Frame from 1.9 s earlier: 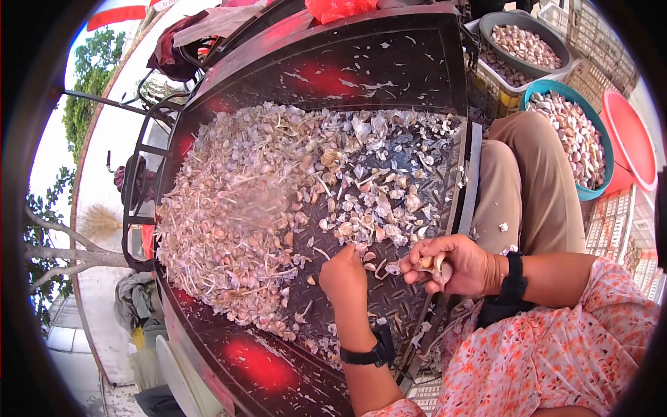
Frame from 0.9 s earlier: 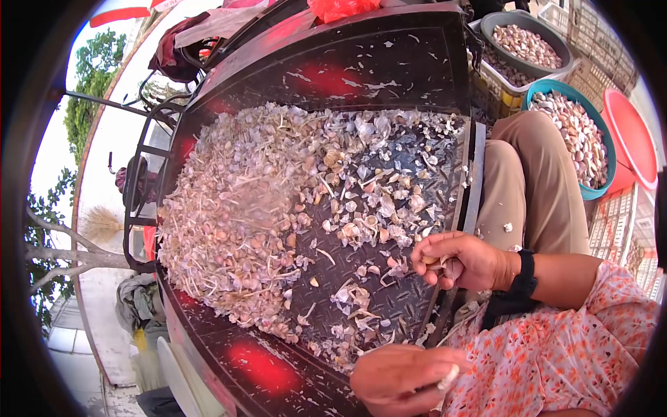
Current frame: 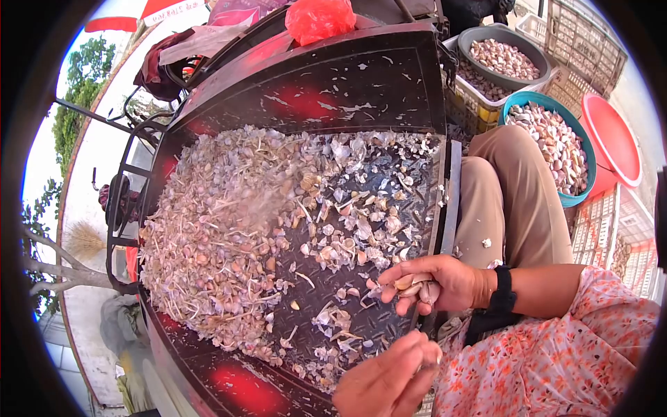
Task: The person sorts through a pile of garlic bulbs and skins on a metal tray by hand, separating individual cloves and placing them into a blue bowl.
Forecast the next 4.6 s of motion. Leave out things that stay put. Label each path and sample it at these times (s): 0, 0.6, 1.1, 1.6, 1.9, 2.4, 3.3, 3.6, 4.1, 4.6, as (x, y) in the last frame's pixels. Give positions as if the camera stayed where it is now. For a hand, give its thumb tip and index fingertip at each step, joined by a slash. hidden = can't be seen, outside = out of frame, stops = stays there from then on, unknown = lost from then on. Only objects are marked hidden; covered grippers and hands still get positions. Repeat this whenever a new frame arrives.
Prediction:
handful of garlic cloves: (418, 288) (422, 279) (429, 271) (422, 250) (408, 276) (400, 280) (416, 273) (414, 278) stops
garlic piece with long stem: hidden hidden (340, 206) (357, 237) (381, 277) (376, 287) (331, 283) stops
left hand: (430, 365)/(420, 347) (364, 265)/(358, 267) (335, 210)/(328, 217) (350, 229)/(351, 224) (368, 262)/(365, 249) (364, 273)/(366, 265) (308, 281)/(306, 273) (312, 294)/(311, 285) (322, 305)/(311, 288) outside
right hand: (401, 268)/(386, 282) (409, 256)/(395, 273) (416, 254)/(403, 262) (406, 233)/(396, 240) (384, 258)/(383, 271) (383, 299)/(386, 301) (400, 251)/(396, 268) (404, 257)/(403, 272) (395, 265)/(394, 280) (395, 260)/(393, 277)

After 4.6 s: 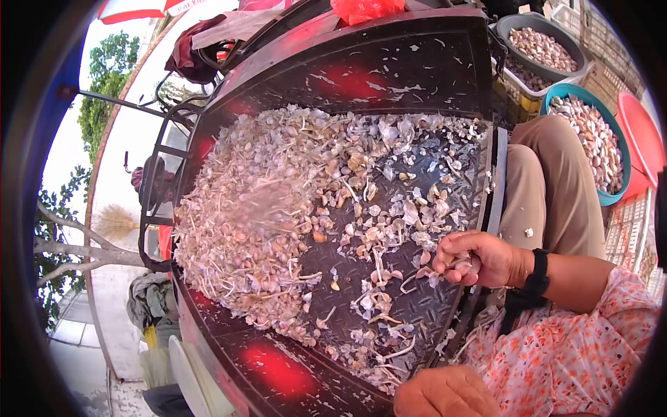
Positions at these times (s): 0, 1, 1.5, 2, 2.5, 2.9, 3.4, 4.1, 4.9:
handful of garlic cloves: (464, 264) (471, 257) (466, 260) (463, 263) (462, 262) (457, 255) (463, 246) (473, 247) (467, 245)
cream garlic clove: hidden hidden hidden hidden hidden hidden hidden (364, 250) (350, 239)
left hand: outside (368, 287)/(366, 282) (375, 280)/(366, 270) outside outside (339, 255)/(328, 245) (337, 246)/(335, 237) (365, 249)/(365, 248) (336, 236)/(337, 224)
right hand: (446, 243)/(443, 260) (455, 236)/(452, 249) (451, 239)/(448, 256) (447, 244)/(444, 259) (450, 244)/(446, 256) (446, 231)/(431, 248) (451, 223)/(442, 241) (460, 225)/(453, 240) (454, 223)/(447, 237)

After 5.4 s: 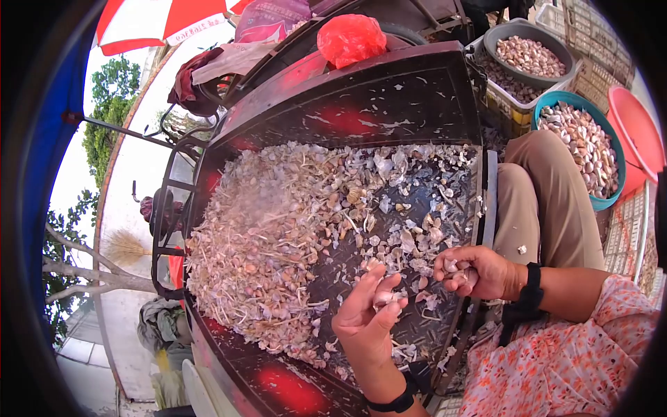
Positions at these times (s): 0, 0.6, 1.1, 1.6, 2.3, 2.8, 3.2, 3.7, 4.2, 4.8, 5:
handful of garlic cloves: (459, 273) (457, 270) (457, 268) (456, 270) (456, 267) (459, 268) (460, 269) (457, 268) (449, 271) (436, 269) (426, 272)
garlic clove with loose skin: hidden hidden hidden (372, 267) (377, 283) hidden hidden hidden hidden (412, 321) (395, 287)
left hand: (394, 303)/(371, 271) (376, 284)/(373, 269) (365, 269)/(363, 258) (382, 277)/(374, 269) (379, 281)/(374, 262) (492, 389)/(498, 363) (502, 408)/(513, 387) (483, 416)/(477, 409) outside/(462, 408) (420, 316)/(403, 301) (402, 287)/(394, 279)
right hand: (447, 253)/(441, 267) (446, 251)/(440, 265) (444, 249)/(438, 264) (445, 252)/(439, 265) (445, 249)/(438, 262) (446, 250)/(440, 262) (447, 249)/(441, 261) (446, 250)/(440, 262) (439, 253)/(433, 269) (419, 248)/(413, 264) (416, 253)/(410, 269)

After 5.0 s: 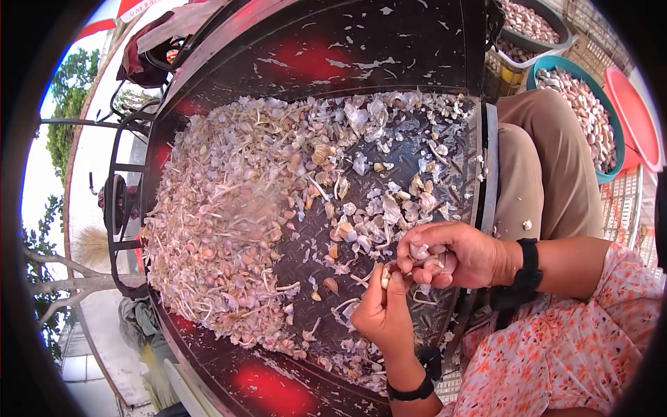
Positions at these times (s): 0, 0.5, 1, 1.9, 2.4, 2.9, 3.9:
handful of garlic cloves: (430, 259) (405, 251) (379, 230) (450, 224) (440, 218) (439, 216) (469, 199)
garlic clove with loose skin: (387, 277) (385, 276) (372, 276) hidden hidden hidden hidden
plump cream garlic clove: hidden hidden hidden hidden (348, 230) (348, 230) (372, 246)
left hand: (394, 274)/(382, 263) (389, 278)/(377, 266) (379, 272)/(376, 262) (531, 398)/(547, 376) outside/(489, 410) outside/(485, 413) (358, 250)/(358, 239)
right hand: (415, 232)/(408, 254) (392, 232)/(386, 243) (370, 215)/(362, 222) (439, 206)/(430, 215) (433, 203)/(423, 212) (431, 203)/(421, 209) (462, 183)/(451, 192)

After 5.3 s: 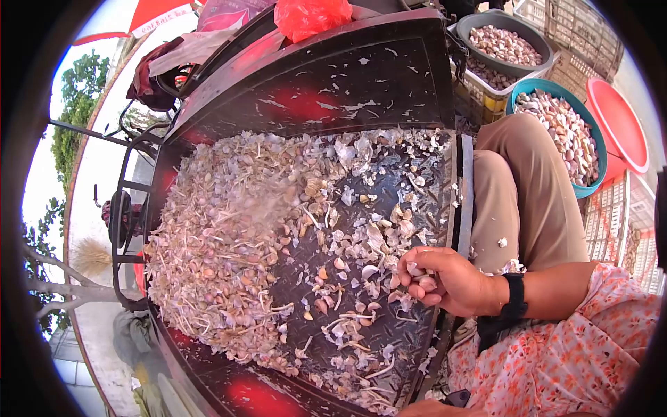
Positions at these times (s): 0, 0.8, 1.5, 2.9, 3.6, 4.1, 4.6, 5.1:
handful of garlic cloves: (422, 276) (397, 272) (405, 255) (430, 243) (420, 261) (413, 273) (414, 273) (413, 279)
plump cream garlic clove: hidden (402, 308) (416, 273) hidden hidden hidden hidden hidden
left hand: outside/(469, 416) (404, 321)/(382, 306) (418, 282)/(414, 270) (371, 294)/(370, 286) outside outside outside outside
right hand: (413, 258)/(405, 269) (387, 251)/(379, 263) (397, 236)/(391, 247) (421, 224)/(412, 231) (412, 242)/(403, 250) (400, 259)/(394, 265) (402, 257)/(394, 266) (398, 262)/(390, 271)

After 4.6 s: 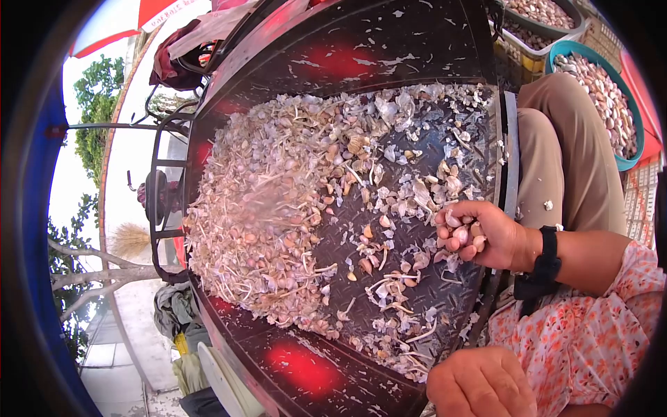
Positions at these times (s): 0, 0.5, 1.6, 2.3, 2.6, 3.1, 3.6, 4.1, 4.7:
handful of garlic cloves: (463, 230) (462, 236) (473, 232) (466, 232) (466, 234) (469, 234) (471, 232) (500, 216) (601, 95)
tan garlic clove: (366, 266) (366, 266) (357, 264) (354, 288) (367, 298) hidden hidden hidden hidden
left hand: outside outside (358, 270)/(355, 270) (358, 295)/(341, 282) (374, 307)/(353, 295) outside outside unknown
right hand: (450, 213)/(443, 222) (447, 218)/(439, 227) (455, 212)/(444, 224) (450, 213)/(439, 226) (451, 217)/(440, 228) (453, 214)/(442, 226) (456, 211)/(445, 223) (489, 188)/(477, 202) (607, 103)/(602, 87)

